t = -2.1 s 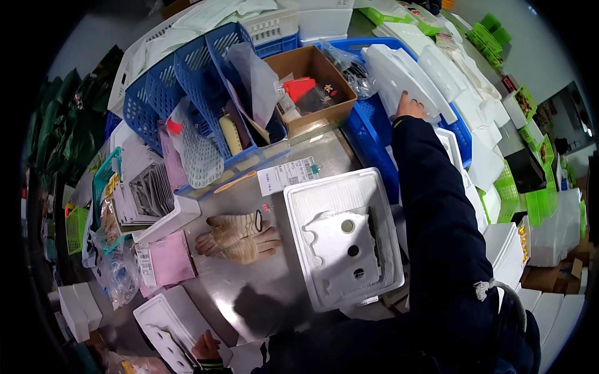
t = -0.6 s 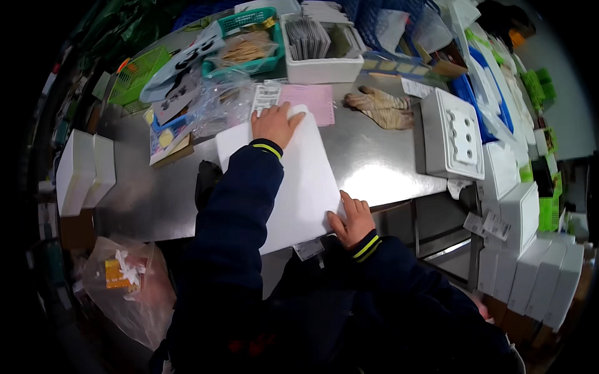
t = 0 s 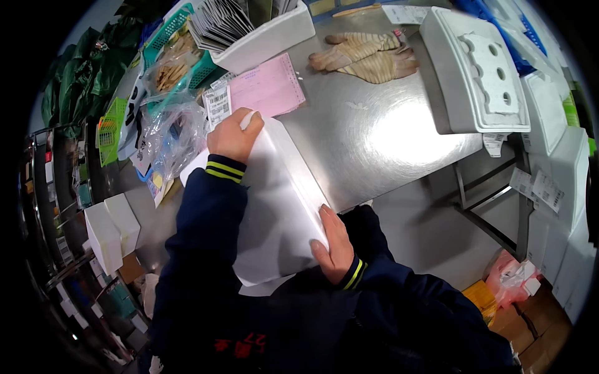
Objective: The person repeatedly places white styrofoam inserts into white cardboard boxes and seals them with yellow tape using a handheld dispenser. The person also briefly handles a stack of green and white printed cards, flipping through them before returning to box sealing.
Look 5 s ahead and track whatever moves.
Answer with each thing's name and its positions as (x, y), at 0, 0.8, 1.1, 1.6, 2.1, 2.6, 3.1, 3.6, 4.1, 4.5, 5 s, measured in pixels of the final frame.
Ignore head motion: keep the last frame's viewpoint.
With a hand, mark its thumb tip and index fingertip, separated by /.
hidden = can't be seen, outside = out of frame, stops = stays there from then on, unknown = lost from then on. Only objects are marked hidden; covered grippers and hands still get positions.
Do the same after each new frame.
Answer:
white foam box: (285, 178) hidden hidden (167, 257) (183, 240) (177, 248) (182, 251) (185, 247) (179, 249) stops
white foam lid: (262, 201) (273, 206) (253, 223) (164, 266) (179, 254) (170, 262) (174, 263) (176, 260) (171, 261) (162, 260) (161, 266)
tape dispenser with yellow tape: (199, 224) (199, 224) (199, 224) (199, 224) (213, 214) (157, 206) (174, 221) (155, 212) (162, 216) (161, 212) (223, 264)
left hand: (257, 116)/(250, 115) (262, 101)/(258, 117) (215, 117)/(225, 129) (127, 215)/(134, 218) (138, 217)/(146, 219) (137, 224)/(144, 228) (138, 222)/(143, 222) (135, 219)/(138, 213) (132, 221)/(140, 217) (167, 240)/(155, 236) (175, 252)/(162, 245)
right hand: (315, 244)/(324, 213) (324, 245)/(331, 207) (310, 270)/(318, 235) (180, 275)/(177, 256) (216, 237)/(223, 227) (155, 184)/(155, 190) (164, 196)/(167, 204) (148, 190)/(151, 195) (157, 195)/(159, 201) (155, 194)/(155, 200) (232, 239)/(229, 248)

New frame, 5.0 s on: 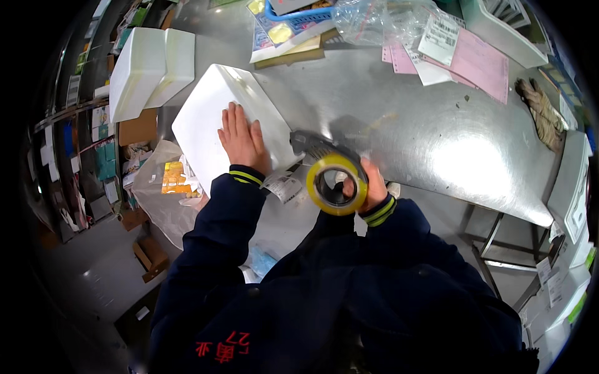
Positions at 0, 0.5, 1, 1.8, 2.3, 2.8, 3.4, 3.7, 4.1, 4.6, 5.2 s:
white foam box: (257, 122) (266, 134) (281, 140) (255, 112) (256, 112) (259, 140) (241, 128) (251, 122) (249, 120) (286, 134) (268, 104)
white foam lid: (220, 131) (232, 119) (233, 125) (210, 110) (220, 117) (214, 128) (195, 122) (205, 117) (217, 139) (233, 119) (216, 104)
tape dispenser with yellow tape: (332, 178) (323, 202) (306, 126) (308, 166) (291, 181) (270, 95) (271, 110) (301, 201) (291, 206) (301, 102) (324, 184)
left hand: (257, 122)/(240, 104) (261, 108)/(264, 96) (183, 103)/(184, 110) (239, 92)/(232, 73) (238, 65)/(238, 60) (186, 135)/(182, 141) (229, 111)/(220, 93) (229, 111)/(227, 90) (216, 69)/(220, 67) (190, 122)/(184, 122) (253, 74)/(259, 55)
right hand: (363, 155)/(348, 162) (348, 196)/(333, 195) (345, 111)/(325, 112) (324, 169)/(321, 157) (320, 183)/(307, 178) (281, 87)/(283, 80) (296, 91)/(289, 98) (330, 195)/(314, 192) (319, 206)/(305, 199) (335, 82)/(322, 85) (346, 164)/(334, 171)

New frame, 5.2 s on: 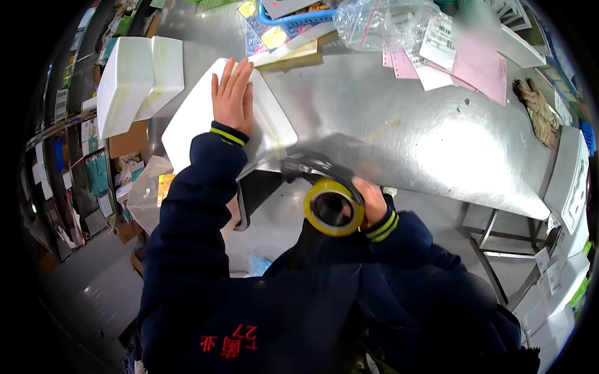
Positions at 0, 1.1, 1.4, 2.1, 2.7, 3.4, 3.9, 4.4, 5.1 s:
white foam box: (264, 117) (224, 136) (224, 134) (107, 88) (102, 90) stops
white foam lid: (211, 122) (206, 140) (208, 132) (70, 110) (72, 99) stops
white foam box with perforated insert: (567, 178) (567, 178) (567, 178) (567, 178) (567, 178) (567, 178) (565, 171) (563, 181) (257, 151)
tape dispenser with yellow tape: (329, 198) (366, 135) (375, 119) stops
left hand: (247, 86)/(252, 66) (276, 161)/(260, 127) (203, 169)/(195, 162) (74, 133)/(68, 139) (102, 119)/(86, 125) (452, 191)/(469, 164) (554, 187)/(551, 158) (565, 181)/(556, 160) (224, 183)/(220, 167)
right hand: (350, 175)/(337, 182) (243, 54)/(245, 39) (286, 111)/(288, 89) outside (193, 69)/(197, 51) (508, 212)/(505, 199) (580, 205)/(580, 207) (579, 205)/(574, 199) (307, 142)/(317, 120)

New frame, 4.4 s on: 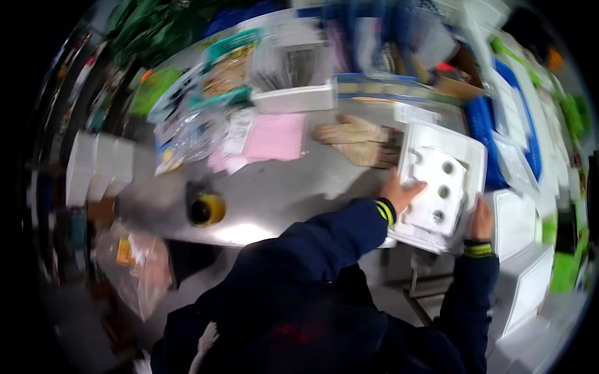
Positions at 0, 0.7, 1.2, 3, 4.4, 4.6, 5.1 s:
white foam box with perforated insert: (438, 187) (149, 219) (167, 211) hidden (150, 194) (150, 194) (158, 198)
white foam lid: hidden hidden hidden (517, 116) (148, 215) (152, 216) (154, 212)
left hand: (420, 185)/(402, 171) (137, 233)/(139, 226) (145, 222)/(135, 218) (253, 138)/(246, 127) (127, 221)/(120, 217) (144, 177)/(140, 171) (157, 164)/(156, 164)
right hand: (480, 197)/(472, 197) (156, 212)/(166, 202) (183, 203)/(188, 198) (504, 130)/(510, 125) (160, 215)/(169, 203) (161, 218)/(170, 204) (164, 224)/(172, 208)

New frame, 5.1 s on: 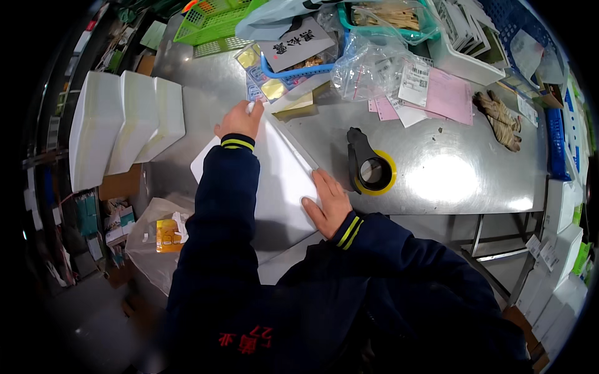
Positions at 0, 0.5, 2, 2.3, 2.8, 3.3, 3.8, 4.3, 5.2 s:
white foam box with perforated insert: (290, 159) (296, 152) (314, 192) (324, 203) (325, 207) (318, 201) (297, 212) (293, 191) (269, 199)
white foam lid: (264, 182) (272, 180) (279, 193) (273, 200) (290, 204) (285, 203) (252, 192) (249, 197) (237, 189)
tape dispenser with yellow tape: (372, 166) (372, 166) (316, 143) (310, 135) (358, 253) (345, 264) (321, 180) (317, 191) (317, 222)
left hand: (259, 105)/(247, 106) (255, 103)/(251, 109) (264, 110)/(261, 116) (314, 198)/(294, 176) (302, 192)/(288, 173) (298, 158)/(297, 148) (210, 156)/(198, 152) (276, 170)/(267, 150) (189, 163)/(187, 172)
right hand: (307, 202)/(317, 174) (310, 198)/(318, 172) (344, 118)/(335, 130) (340, 111)/(329, 120) (385, 242)/(371, 242) (373, 261)/(361, 257) (354, 171)/(336, 169) (348, 170)/(333, 171) (344, 214)/(329, 214)

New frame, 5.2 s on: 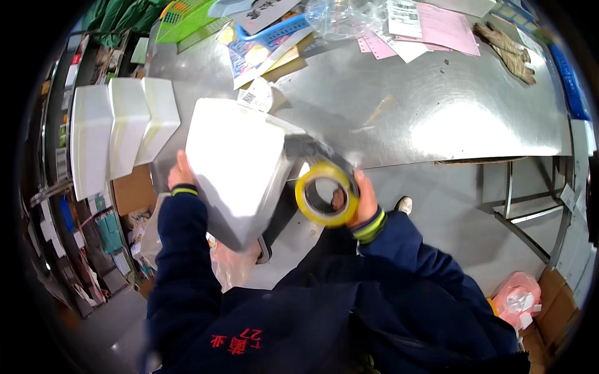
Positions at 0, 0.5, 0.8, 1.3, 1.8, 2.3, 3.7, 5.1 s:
white foam box with perforated insert: (271, 173) (264, 171) (271, 184) (264, 167) (266, 170) (274, 189) (225, 172) (60, 188)
white foam lid: (234, 168) (209, 172) (209, 174) (217, 176) (224, 173) (228, 184) (221, 167) (34, 177)
tape dispenser with yellow tape: (324, 186) (241, 110) (257, 128) (311, 185) (325, 233) (305, 174) (390, 98) hidden
left hand: (181, 150)/(183, 162) (232, 144)/(218, 130) (234, 147)/(222, 139) (240, 156)/(225, 137) (235, 141)/(237, 139) (168, 160)/(173, 170) (308, 171)/(271, 138) (48, 242)/(49, 248)
right hand: (352, 169)/(335, 172) (253, 80)/(244, 90) (273, 98)/(265, 106) (334, 157)/(319, 162) (351, 225)/(334, 223) (334, 159)/(315, 159) (385, 123)/(397, 103) unknown

